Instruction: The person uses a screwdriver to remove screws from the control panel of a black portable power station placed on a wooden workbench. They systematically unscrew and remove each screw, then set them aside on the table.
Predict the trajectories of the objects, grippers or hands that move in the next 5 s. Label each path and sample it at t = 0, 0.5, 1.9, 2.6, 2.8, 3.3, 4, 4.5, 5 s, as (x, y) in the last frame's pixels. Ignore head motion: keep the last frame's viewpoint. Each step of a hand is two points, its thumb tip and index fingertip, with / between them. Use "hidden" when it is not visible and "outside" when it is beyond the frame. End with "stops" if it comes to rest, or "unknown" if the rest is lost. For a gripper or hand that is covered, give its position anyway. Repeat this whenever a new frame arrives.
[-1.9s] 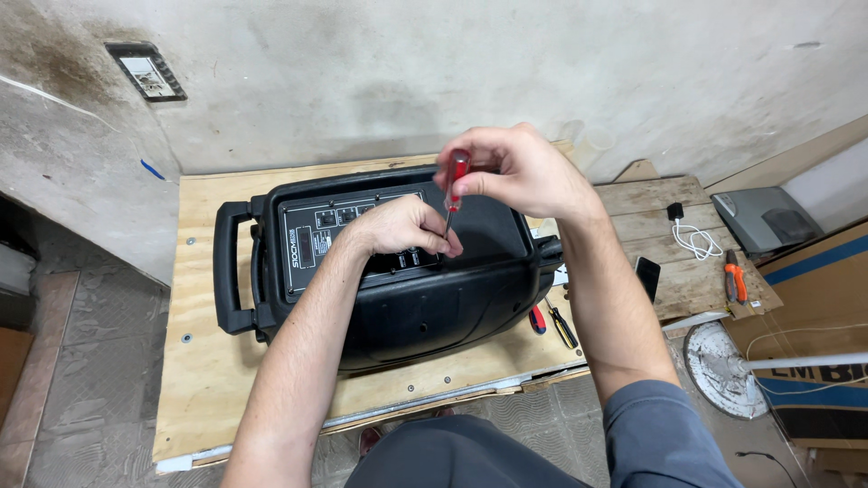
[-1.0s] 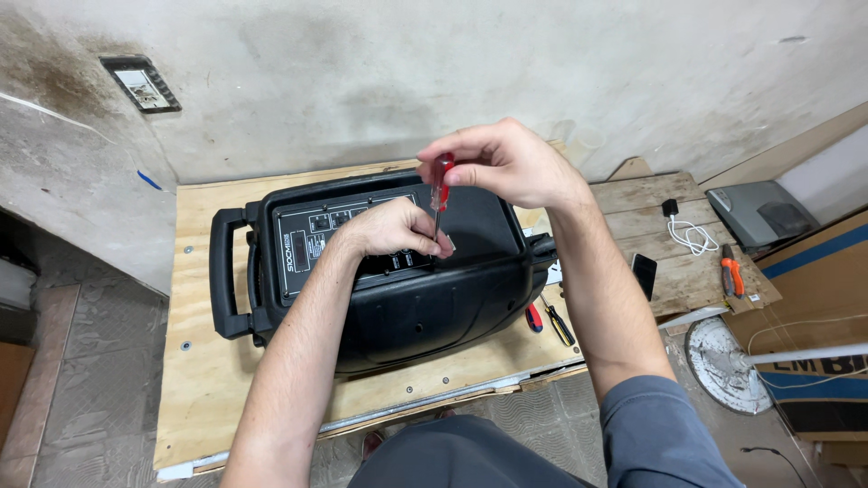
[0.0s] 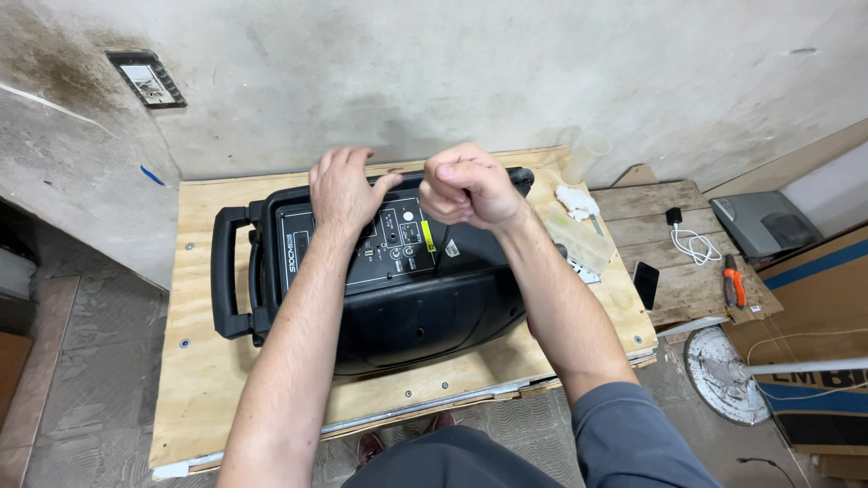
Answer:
red-handled screwdriver: (449, 225) (448, 230) (413, 138) (376, 136) (375, 138) (364, 134) (363, 135) (369, 138) (370, 137)
left hand: (399, 177)/(373, 154) (398, 183)/(362, 185) (367, 182)/(378, 169) (377, 192)/(380, 182) (376, 193)/(379, 181) (374, 188)/(377, 179) (377, 189)/(379, 180) stops
right hand: (436, 165)/(461, 197) (437, 168)/(459, 197) (423, 46)/(436, 86) (341, 53)/(361, 88) (337, 58)/(359, 90) (347, 117)/(327, 77) (352, 118)/(361, 104) (353, 113)/(369, 105) (350, 111)/(379, 95)

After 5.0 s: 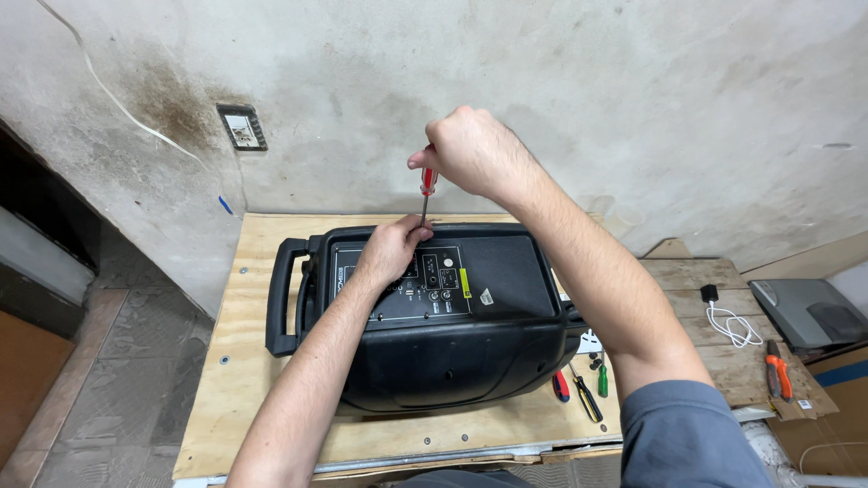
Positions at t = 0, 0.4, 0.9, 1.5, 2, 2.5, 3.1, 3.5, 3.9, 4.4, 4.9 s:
right hand: (418, 166)/(443, 155) (413, 171)/(421, 159) (417, 166)/(419, 157) (425, 164)/(437, 159) (422, 169)/(428, 164) (425, 168)/(436, 157) (417, 168)/(427, 156) (412, 170)/(433, 162) (411, 172)/(424, 169) (404, 175)/(424, 161) (415, 177)/(430, 171)

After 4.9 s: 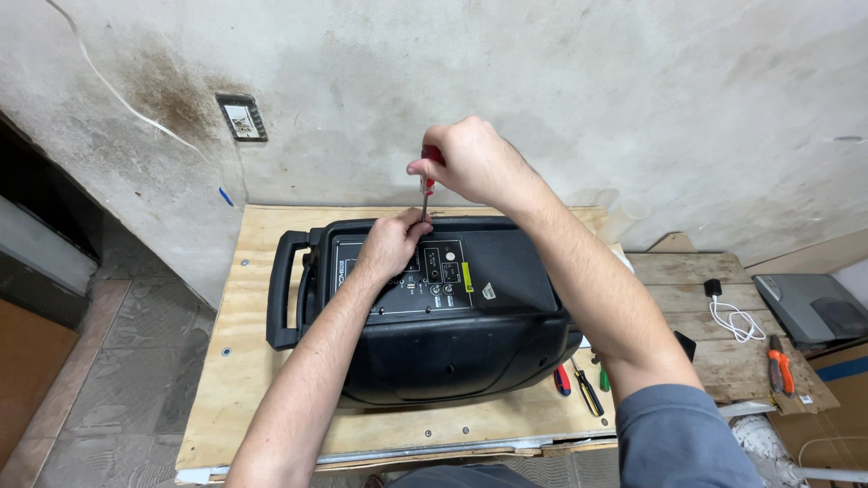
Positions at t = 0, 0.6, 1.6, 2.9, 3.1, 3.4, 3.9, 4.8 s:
red-handled screwdriver: (427, 184) (436, 196) (433, 201) (442, 226) (443, 238) (437, 243) stops
left hand: (429, 226)/(431, 222) (403, 224)/(382, 199) (409, 226)/(378, 222) (438, 226)/(438, 225) (453, 271)/(447, 264) (448, 275)/(440, 269) (446, 277)/(442, 270) (442, 289)/(444, 282)
right hand: (418, 166)/(433, 160) (424, 143)/(444, 168) (426, 134)/(423, 166) (426, 148)/(441, 186) (427, 161)/(441, 197) (424, 166)/(439, 202) (422, 170)/(428, 203) (428, 233)/(436, 208)

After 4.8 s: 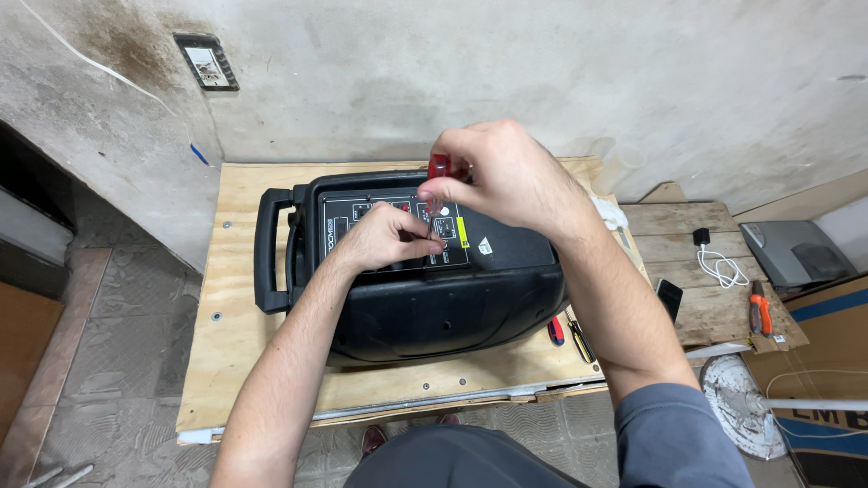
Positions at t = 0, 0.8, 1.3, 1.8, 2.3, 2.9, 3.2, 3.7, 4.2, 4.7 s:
left hand: (439, 251)/(440, 244) (441, 259)/(443, 248) (441, 265)/(440, 257) (441, 264)/(443, 254) (440, 260)/(443, 250) (440, 262)/(444, 253) (440, 264)/(442, 254) (441, 258)/(444, 247) (441, 263)/(441, 251) (393, 173)/(366, 149)
right hand: (424, 192)/(432, 165) (426, 190)/(440, 169) (435, 189)/(443, 166) (435, 194)/(422, 173) (420, 199)/(437, 167) (424, 200)/(429, 158) (418, 208)/(418, 160) (429, 185)/(436, 163) (416, 212)/(425, 200) (417, 160)/(440, 187)

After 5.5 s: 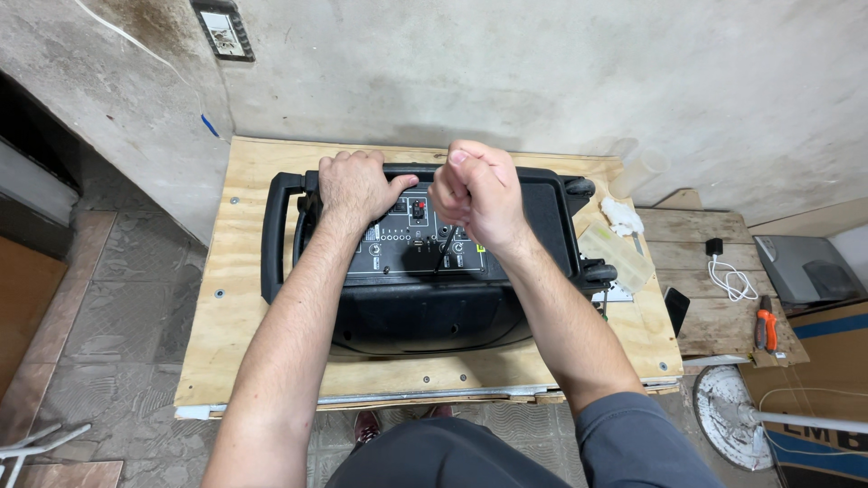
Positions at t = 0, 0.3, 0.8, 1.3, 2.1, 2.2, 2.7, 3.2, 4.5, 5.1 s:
red-handled screwdriver: (454, 225) (454, 228) (452, 233) (452, 234) (463, 163) (441, 149) (394, 114) (387, 111) (375, 117) (378, 114)
left hand: (415, 178)/(379, 169) (415, 178)/(379, 169) (416, 178)/(379, 170) (419, 178)/(383, 168) (381, 171)/(390, 162) (385, 176)/(394, 164) (389, 165)/(390, 152) (388, 156)/(388, 146) (383, 163)/(389, 156) (390, 163)/(390, 152)
right hand: (451, 155)/(461, 190) (454, 156)/(461, 192) (465, 154)/(462, 195) (471, 152)/(456, 195) (476, 97)/(457, 112) (446, 78)/(433, 99) (382, 48)/(374, 67) (372, 52)/(360, 63) (360, 97)/(356, 69) (364, 91)/(358, 69)

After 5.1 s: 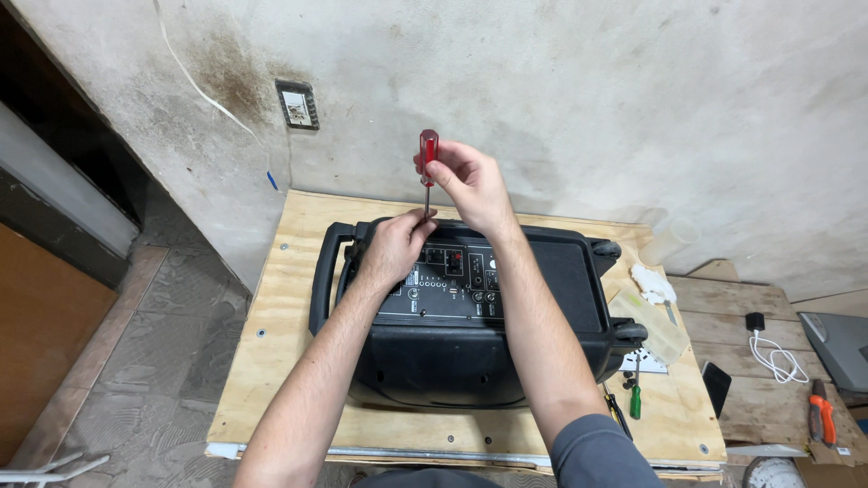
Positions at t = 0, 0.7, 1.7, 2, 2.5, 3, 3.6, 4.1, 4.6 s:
left hand: (434, 222)/(435, 213) (432, 224)/(434, 217) (438, 225)/(438, 214) (433, 223)/(438, 215) (408, 169)/(408, 145) (453, 146)/(451, 126) (446, 146)/(456, 128) (455, 155)/(455, 131) (458, 159)/(462, 134)
right hand: (421, 164)/(417, 145) (427, 170)/(417, 145) (421, 169)/(436, 147) (430, 168)/(423, 148) (417, 191)/(417, 173) (424, 218)/(422, 211) (419, 223)/(432, 216) (418, 227)/(424, 223) (418, 227)/(421, 222)

